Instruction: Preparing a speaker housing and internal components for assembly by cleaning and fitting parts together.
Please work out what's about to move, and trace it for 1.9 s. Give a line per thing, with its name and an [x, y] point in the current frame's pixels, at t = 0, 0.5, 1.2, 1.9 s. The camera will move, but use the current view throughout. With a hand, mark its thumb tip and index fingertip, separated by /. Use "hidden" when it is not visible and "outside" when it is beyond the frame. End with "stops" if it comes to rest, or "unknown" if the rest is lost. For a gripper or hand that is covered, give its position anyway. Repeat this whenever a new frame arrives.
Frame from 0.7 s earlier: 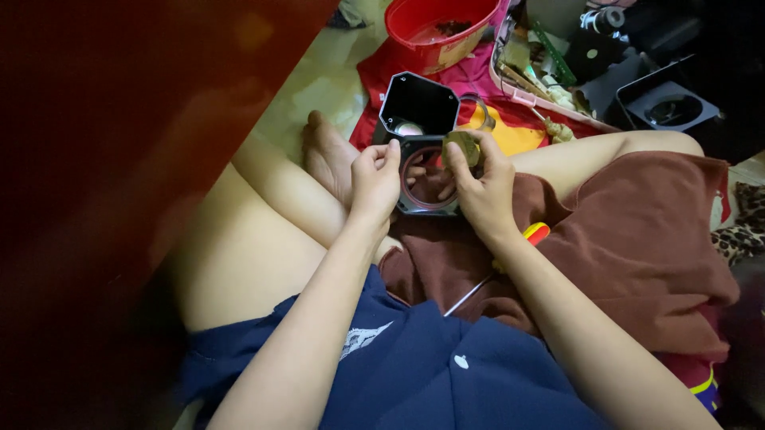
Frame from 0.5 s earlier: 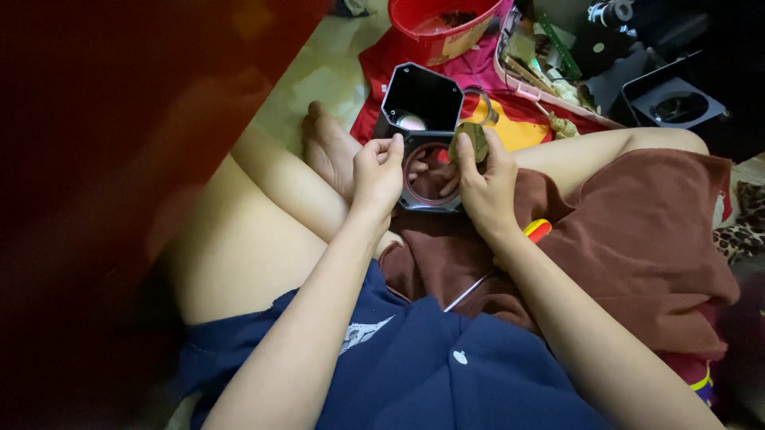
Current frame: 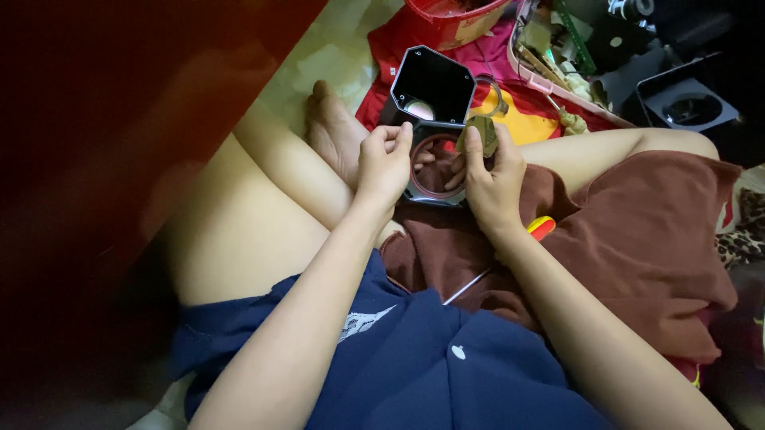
black speaker frame with round opening: [438, 165] [436, 164] [426, 140] [434, 150]
small olive-brown sanding pad: [479, 135] [470, 139] [451, 160] [439, 162]
left hand: [412, 124]/[415, 134] [412, 124]/[415, 134] [376, 114]/[383, 124] [390, 115]/[395, 125]
right hand: [476, 127]/[467, 137] [463, 130]/[467, 125] [434, 167]/[456, 108] [428, 159]/[460, 127]

